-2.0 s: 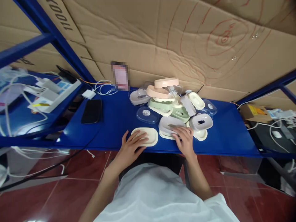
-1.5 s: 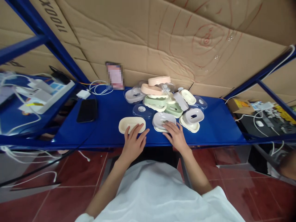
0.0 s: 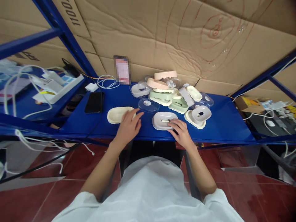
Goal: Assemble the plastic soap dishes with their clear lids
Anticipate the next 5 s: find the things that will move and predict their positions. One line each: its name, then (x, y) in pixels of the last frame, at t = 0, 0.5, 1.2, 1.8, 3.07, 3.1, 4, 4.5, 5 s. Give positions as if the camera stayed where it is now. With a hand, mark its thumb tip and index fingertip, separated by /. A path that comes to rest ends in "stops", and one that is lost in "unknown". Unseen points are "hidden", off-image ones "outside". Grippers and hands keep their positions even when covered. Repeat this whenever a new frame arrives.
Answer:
lilac soap dish: (165, 120) (162, 121) (163, 123) (164, 123) (222, 120) stops
clear lid with sticker: (148, 105) (148, 105) (163, 120) (164, 121) (223, 118) stops
cream soap dish base: (120, 115) (122, 115) (122, 115) (122, 115) (158, 128) (157, 128) hidden hidden hidden
lilac slotted soap dish insert: (201, 114) (201, 114) (201, 114) (201, 114) (158, 121) (158, 121) (154, 119) stops
left hand: (140, 121)/(145, 113) (152, 121)/(157, 116) (156, 125)/(160, 120) (159, 130)/(164, 122) (152, 131)/(155, 123) (151, 131)/(155, 125) (149, 127)/(148, 114) (148, 130)/(148, 116) (149, 129)/(148, 117)
right hand: (168, 130)/(166, 124) (168, 131)/(164, 125) (166, 130)/(172, 115) (166, 132)/(165, 119) (159, 133)/(154, 128) (157, 133)/(152, 128) (164, 128)/(162, 119) (160, 131)/(151, 128) (158, 132)/(153, 122)

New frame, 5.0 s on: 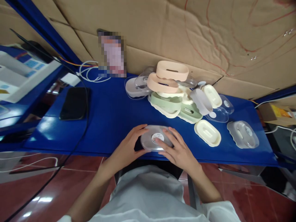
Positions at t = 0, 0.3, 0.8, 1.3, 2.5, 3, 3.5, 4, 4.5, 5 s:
lilac slotted soap dish insert: (156, 138) (157, 138) (159, 140) (250, 113) (245, 113) stops
clear lid with sticker: (157, 136) (157, 136) (159, 139) (251, 111) (246, 111) stops
green slotted soap dish insert: (166, 102) (166, 102) (166, 102) (166, 102) (160, 124) (162, 131) (161, 133) (162, 137) (161, 133) (161, 134)
cream soap dish base: (166, 112) (166, 112) (166, 112) (166, 112) (162, 141) (163, 143) hidden hidden hidden hidden
clear lid with sticker: (217, 115) (217, 115) (217, 115) (217, 115) (217, 115) (217, 115) (220, 117) (189, 135) (162, 130) (162, 132)
left hand: (148, 147)/(148, 131) (149, 148)/(149, 130) (149, 150)/(151, 132) (150, 147)/(153, 134) (152, 135)/(158, 131) (155, 142)/(161, 140) (155, 143)/(160, 141) (156, 146)/(163, 138) (156, 143)/(159, 128) (155, 144)/(159, 130)
right hand: (160, 153)/(155, 141) (160, 152)/(154, 140) (164, 153)/(159, 141) (247, 113)/(256, 115) (173, 150)/(169, 143) (167, 149)/(163, 139) (216, 119)/(213, 118) (197, 125)/(189, 119) (164, 151)/(163, 132) (164, 147)/(161, 135)

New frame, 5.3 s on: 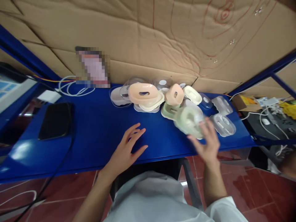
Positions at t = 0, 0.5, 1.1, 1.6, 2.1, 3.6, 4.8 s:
green slotted soap dish insert: (190, 121) (234, 123) stops
clear lid with sticker: (191, 119) (235, 121) stops
peach slotted soap dish insert: (143, 93) (143, 93) (143, 93) (145, 94) (147, 106) (149, 127) (149, 125)
cream soap dish base: (152, 104) (152, 104) (152, 104) (149, 104) (147, 128) hidden hidden
clear lid with sticker: hidden hidden hidden hidden hidden (146, 82) (150, 123)
left hand: (144, 144)/(145, 129) (118, 108)/(107, 91) (105, 79)/(92, 66) (137, 105)/(136, 98) (143, 119)/(140, 115) (143, 137)/(144, 134) (142, 135)/(147, 125)
right hand: (189, 133)/(199, 120) (232, 128)/(238, 121) (199, 122)/(207, 107) (154, 119)/(151, 107) (147, 138)/(141, 136) (153, 83)/(151, 81) (156, 137)/(150, 124)

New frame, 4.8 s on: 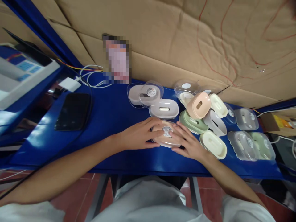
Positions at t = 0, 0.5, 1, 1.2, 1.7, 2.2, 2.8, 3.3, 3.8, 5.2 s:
peach slotted soap dish insert: (166, 134) (153, 147) (106, 129) stops
clear lid with sticker: (167, 132) (152, 146) (104, 128) stops
lilac slotted soap dish insert: (164, 109) (164, 109) (163, 123) (173, 103) (169, 110) (166, 108) (166, 126) (164, 127) (171, 122) (163, 124)
cream soap dish base: hidden hidden (167, 140) (168, 135) (169, 135) (166, 140) (156, 132) (159, 143) (163, 138) hidden
clear lid with sticker: (151, 93) (151, 93) (151, 93) (151, 93) (151, 93) (151, 93) (151, 93) (151, 93) (151, 93) (162, 117)
green slotted soap dish insert: (193, 122) (193, 122) (193, 122) (193, 122) (189, 121) (198, 125) (198, 125) (198, 125) (198, 125) (189, 128)
left hand: (158, 144)/(164, 134) (144, 151)/(152, 142) (155, 149)/(162, 145) (164, 144)/(164, 143) (165, 145)/(166, 137) (161, 154)/(163, 141) (164, 147)/(165, 151) (156, 140)/(162, 135) (152, 125)/(141, 124) (151, 128)/(161, 118)
right hand: (171, 148)/(169, 134) (166, 143)/(162, 129) (164, 131)/(164, 125) (184, 119)/(175, 110) (191, 126)/(189, 119) (179, 124)/(169, 115) (177, 140)/(172, 134) (167, 144)/(166, 148) (177, 141)/(167, 142) (182, 128)/(178, 121)

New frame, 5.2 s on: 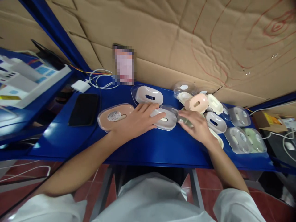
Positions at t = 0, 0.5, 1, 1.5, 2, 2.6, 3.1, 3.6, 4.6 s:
lilac slotted soap dish insert: (165, 119) (163, 119) (163, 121) (163, 120) (163, 123) (165, 122) (166, 104) (163, 96) (163, 96)
clear lid with sticker: (163, 115) (164, 118) (164, 119) (164, 118) (164, 121) (165, 120) (167, 102) (164, 94) (164, 94)
lilac slotted soap dish insert: (149, 96) (149, 96) (149, 96) (149, 96) (149, 96) (151, 97) (147, 95) (153, 100) (166, 114)
cream soap dish base: (217, 139) (217, 139) (217, 139) (217, 139) (217, 139) (217, 139) (217, 139) (217, 139) (175, 136)
green slotted soap dish insert: (187, 120) (193, 118) stops
left hand: (154, 123)/(163, 114) (155, 127)/(157, 119) (155, 128)/(159, 117) (156, 129)/(157, 118) (156, 131)/(161, 118) (157, 114)/(158, 104) (147, 108)/(145, 104) (152, 113)/(154, 109) (163, 124)/(164, 122)
right hand: (181, 122)/(178, 116) (171, 129)/(163, 122) (169, 132)/(163, 123) (168, 131)/(163, 119) (166, 134)/(160, 123) (169, 133)/(166, 121) (176, 125)/(169, 118) (193, 113)/(192, 107) (181, 145)/(178, 132)

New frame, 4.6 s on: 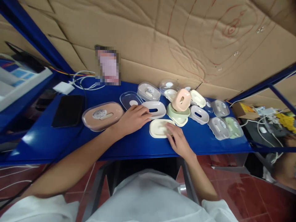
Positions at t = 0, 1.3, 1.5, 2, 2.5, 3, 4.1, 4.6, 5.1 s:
lilac slotted soap dish insert: (153, 110) (164, 125) (162, 124) (154, 127) (156, 125) (155, 119) (153, 114) (138, 102) (138, 102)
clear lid with sticker: (131, 101) (165, 127) (154, 142) (153, 124) (156, 122) (155, 117) (153, 112) (139, 99) (139, 99)
cream soap dish base: (179, 121) (179, 121) (179, 121) (179, 121) (179, 121) (179, 121) (179, 121) (175, 122) (162, 122)
left hand: (150, 119)/(151, 117) (158, 124)/(161, 118) (156, 129)/(163, 128) (150, 118)/(155, 117) (152, 134)/(160, 116) (153, 130)/(156, 111) (148, 121)/(153, 108) (164, 132)/(171, 127) (155, 128)/(159, 122)
right hand: (167, 136)/(164, 125) (171, 141)/(173, 131) (172, 135)/(167, 127) (153, 148)/(152, 131) (162, 137)/(159, 124) (162, 130)/(156, 120) (158, 124)/(154, 115) (174, 114)/(172, 108) (171, 123)/(167, 112)

